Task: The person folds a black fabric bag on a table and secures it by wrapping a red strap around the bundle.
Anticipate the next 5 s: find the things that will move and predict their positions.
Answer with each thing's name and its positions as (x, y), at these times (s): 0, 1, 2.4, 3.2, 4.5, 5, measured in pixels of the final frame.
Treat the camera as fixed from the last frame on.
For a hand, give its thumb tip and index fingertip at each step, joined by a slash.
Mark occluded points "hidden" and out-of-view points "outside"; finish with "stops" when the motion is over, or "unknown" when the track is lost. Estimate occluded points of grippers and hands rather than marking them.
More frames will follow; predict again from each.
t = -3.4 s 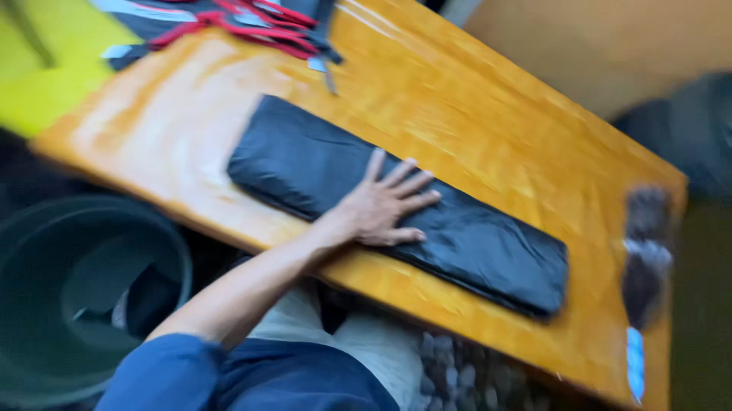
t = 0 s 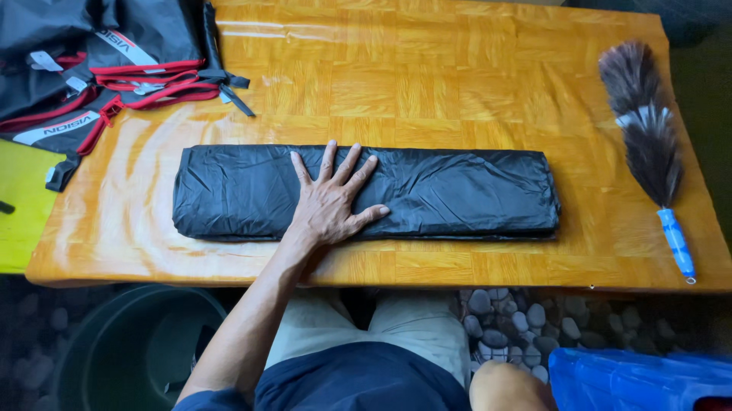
black folded fabric bag: (366, 193) (366, 193) (366, 193) (361, 193) (349, 193) (349, 190)
left hand: (387, 212)/(375, 161) (379, 216)/(355, 158) (274, 184)/(242, 151) (230, 202)/(228, 202) (181, 235)/(180, 217) (188, 235)/(189, 204)
right hand: outside/(702, 65) (427, 196)/(457, 158) (430, 196)/(462, 157) (428, 195)/(459, 154) (430, 195)/(464, 155) (435, 194)/(466, 153)

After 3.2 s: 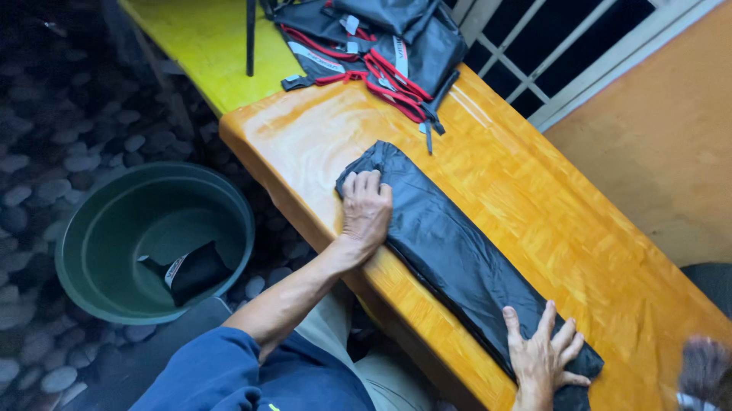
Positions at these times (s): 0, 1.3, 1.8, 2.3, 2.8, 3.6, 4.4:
left hand: (383, 192)/(381, 191) (331, 182)/(341, 172) (333, 186)/(352, 169) (320, 176)/(332, 169) (353, 177)/(352, 163) (415, 201)/(415, 165) (524, 324)/(552, 297)
right hand: (508, 311)/(550, 304) (509, 312)/(552, 307) (509, 315)/(552, 307) (509, 312)/(552, 307) (509, 313)/(552, 306) (511, 312)/(553, 306) (521, 320)/(568, 311)

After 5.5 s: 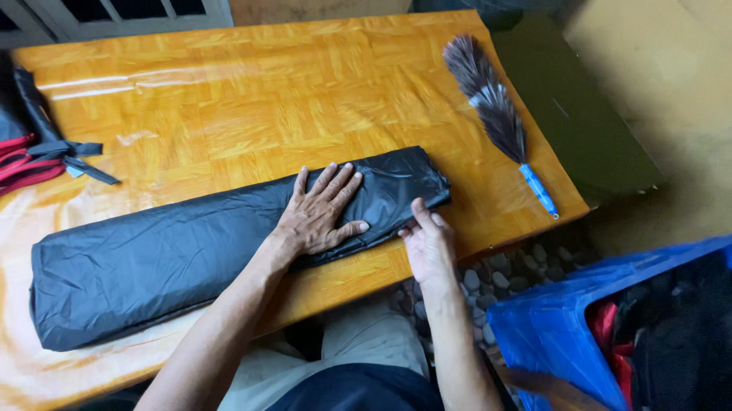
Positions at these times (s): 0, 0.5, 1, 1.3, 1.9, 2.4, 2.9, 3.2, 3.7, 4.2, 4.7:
black folded fabric bag: (242, 242) (235, 246) (210, 251) (206, 250) (205, 253) (200, 252) (199, 252) (209, 248) (209, 249) (213, 249) (205, 249)
left hand: (369, 231)/(361, 177) (369, 236)/(367, 176) (325, 176)/(324, 141) (331, 173)/(329, 146) (316, 161)/(323, 165) (313, 176)/(323, 151) (307, 180)/(322, 153) (280, 163)/(288, 130) (332, 225)/(319, 181) (338, 232)/(320, 182) (331, 232)/(314, 185)
right hand: (414, 196)/(417, 211) (385, 200)/(394, 194) (372, 237)/(343, 198) (369, 239)/(335, 199) (329, 201)/(339, 165) (312, 205)/(328, 165) (305, 209)/(318, 166) (305, 211)/(315, 169) (329, 225)/(325, 164) (343, 186)/(341, 165) (340, 223)/(375, 179)

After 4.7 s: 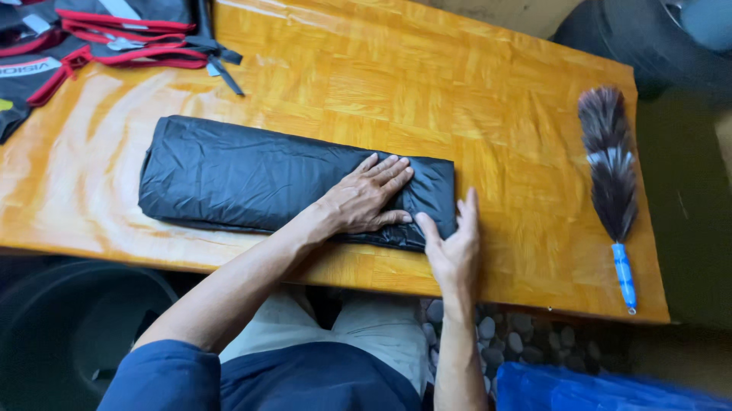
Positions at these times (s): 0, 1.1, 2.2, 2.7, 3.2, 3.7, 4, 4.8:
black folded fabric bag: (297, 184) (296, 178) (263, 178) (282, 180) (299, 182) stops
left hand: (410, 220)/(413, 170) (386, 219)/(406, 169) (377, 152)/(368, 124) (353, 123)/(366, 126) (403, 207)/(415, 178) (378, 195)/(369, 166) (381, 204)/(370, 166) (409, 205)/(414, 186)
right hand: (422, 215)/(473, 189) (364, 212)/(413, 198) (374, 240)/(350, 197) (394, 223)/(402, 207) (490, 204)/(512, 175) (411, 179)/(416, 147) (407, 182)/(412, 152) (405, 177)/(424, 157)

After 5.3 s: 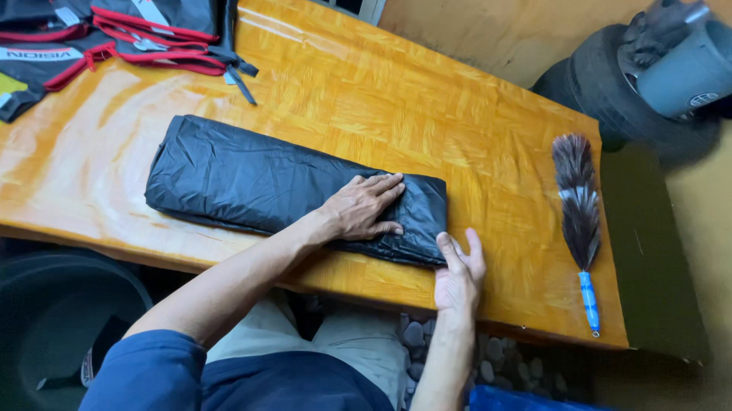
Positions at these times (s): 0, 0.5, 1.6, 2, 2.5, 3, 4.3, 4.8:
black folded fabric bag: (300, 188) (289, 183) (276, 184) stops
left hand: (403, 231)/(406, 184) (391, 210)/(401, 182) (375, 183)/(384, 184) (381, 173)/(374, 162) (365, 168)/(363, 161) (373, 172)/(358, 142) (351, 154)/(347, 135) (341, 180)/(354, 159)
right hand: (439, 233)/(470, 232) (383, 224)/(418, 218) (383, 229)/(400, 198) (372, 241)/(358, 198) (393, 180)/(398, 158) (368, 187)/(382, 154) (349, 182)/(362, 150) (346, 189)/(359, 154)

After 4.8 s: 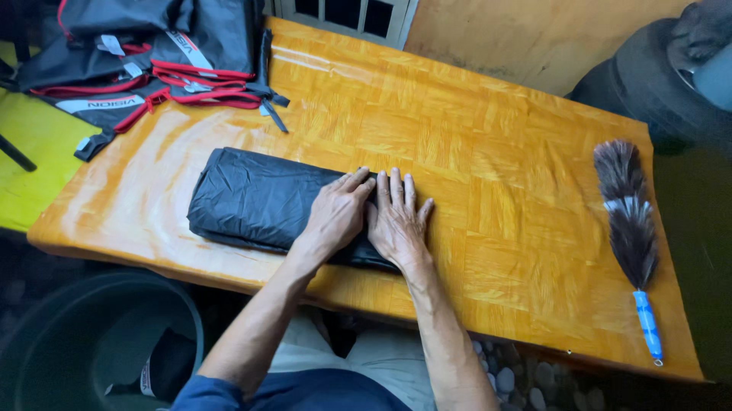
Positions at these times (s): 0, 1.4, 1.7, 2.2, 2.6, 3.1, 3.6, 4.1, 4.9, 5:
black folded fabric bag: (300, 208) (295, 207) (290, 208) (299, 209) (298, 205) (299, 203) (303, 205) (318, 212) (295, 209) (298, 209)
left hand: (363, 201)/(376, 180) (351, 204)/(359, 178) (335, 195)/(337, 171) (239, 222)/(159, 227) (235, 192)/(220, 196) (272, 192)/(248, 191) (267, 202)/(250, 198) (269, 221)/(276, 177) (247, 123)/(215, 134) (269, 154)/(239, 150)
right hand: (369, 209)/(381, 175) (357, 211)/(364, 179) stops

